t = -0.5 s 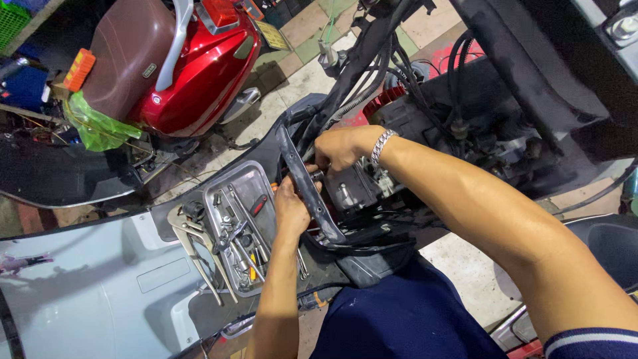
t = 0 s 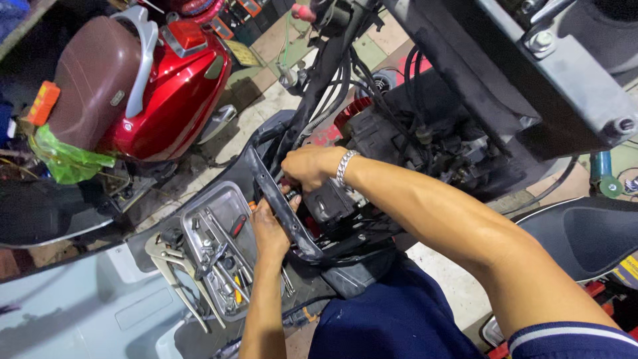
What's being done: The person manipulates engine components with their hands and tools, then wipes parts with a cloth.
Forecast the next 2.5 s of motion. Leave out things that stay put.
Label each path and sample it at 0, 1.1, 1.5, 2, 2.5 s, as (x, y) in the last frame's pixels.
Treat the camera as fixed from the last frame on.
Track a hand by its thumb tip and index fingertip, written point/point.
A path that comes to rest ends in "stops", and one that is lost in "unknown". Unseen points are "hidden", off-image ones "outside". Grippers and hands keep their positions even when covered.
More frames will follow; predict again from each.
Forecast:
chrome socket wrench: (290, 194) (302, 213) (306, 220) (310, 227) (313, 225)
left hand: (299, 197)/(286, 189) (308, 214)/(310, 232) (310, 223)/(303, 214) (311, 235)/(301, 229) (314, 231)/(304, 225)
right hand: (309, 190)/(302, 184) (357, 262)/(354, 254) (316, 231)/(311, 220) (319, 225)/(308, 227) (397, 259)/(387, 247)

